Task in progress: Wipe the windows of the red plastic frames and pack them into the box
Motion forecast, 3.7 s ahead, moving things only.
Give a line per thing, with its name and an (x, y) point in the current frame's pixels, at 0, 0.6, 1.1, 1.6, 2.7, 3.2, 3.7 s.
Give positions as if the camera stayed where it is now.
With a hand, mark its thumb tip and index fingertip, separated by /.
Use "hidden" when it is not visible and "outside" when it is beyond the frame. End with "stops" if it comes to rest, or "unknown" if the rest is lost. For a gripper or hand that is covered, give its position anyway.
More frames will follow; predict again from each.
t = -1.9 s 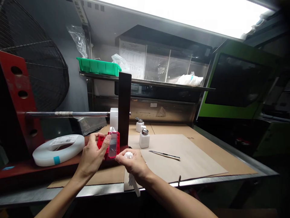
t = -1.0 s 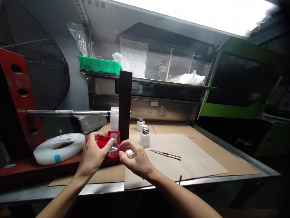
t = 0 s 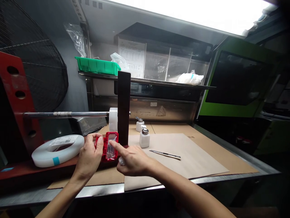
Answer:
red plastic frame with window: (111, 146) (109, 146) (109, 147) (109, 148) (107, 159) (116, 191) outside
white wiping cloth: (122, 161) (142, 142) (168, 148) (139, 135) (166, 149) (153, 176) outside
metal tweezers: (165, 154) (164, 152) (163, 150) (131, 131) (159, 149) (167, 150) (167, 150)
right hand: (118, 164)/(110, 143) (139, 140)/(136, 138) (164, 151)/(165, 150) (137, 131)/(133, 132) (163, 151)/(162, 151) (139, 188)/(132, 175) outside

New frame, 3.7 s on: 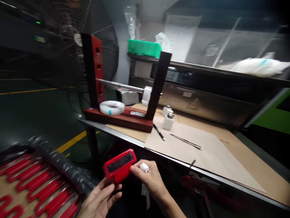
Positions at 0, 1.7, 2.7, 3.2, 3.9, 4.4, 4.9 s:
red plastic frame with window: hidden hidden hidden hidden (257, 177) outside hidden
white wiping cloth: (145, 176) hidden hidden hidden outside hidden hidden
clear protective film piece: hidden hidden hidden hidden (256, 174) (268, 125) outside

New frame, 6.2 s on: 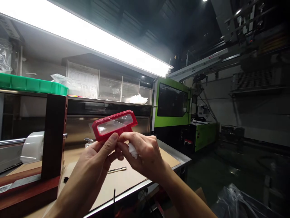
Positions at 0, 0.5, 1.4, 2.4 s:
red plastic frame with window: (115, 125) (103, 73) (115, 68) (118, 61)
white wiping cloth: (133, 150) (159, 116) (156, 116) (147, 118)
clear protective film piece: (113, 124) (102, 70) (115, 63) (117, 54)
left hand: (121, 134)/(123, 141) (110, 85)/(113, 95) (120, 82)/(120, 97) (122, 71)/(122, 89)
right hand: (120, 145)/(117, 143) (148, 93)/(144, 95) (152, 62)/(154, 81) (134, 75)/(143, 87)

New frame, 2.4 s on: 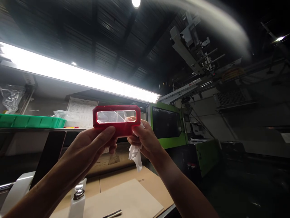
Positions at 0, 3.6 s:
red plastic frame with window: (117, 119) (110, 178)
white wiping cloth: (135, 153) (122, 207)
clear protective film piece: (116, 116) outside
left hand: (119, 127)/(119, 135) outside
right hand: (126, 126)/(132, 130) (118, 178)/(123, 189)

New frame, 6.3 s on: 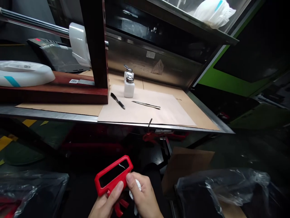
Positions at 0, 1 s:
red plastic frame with window: (114, 176) (92, 162)
white wiping cloth: (135, 191) (112, 194)
left hand: (118, 179)/(124, 176) (106, 160)/(108, 158)
right hand: (127, 175)/(123, 192) (117, 181)/(120, 187)

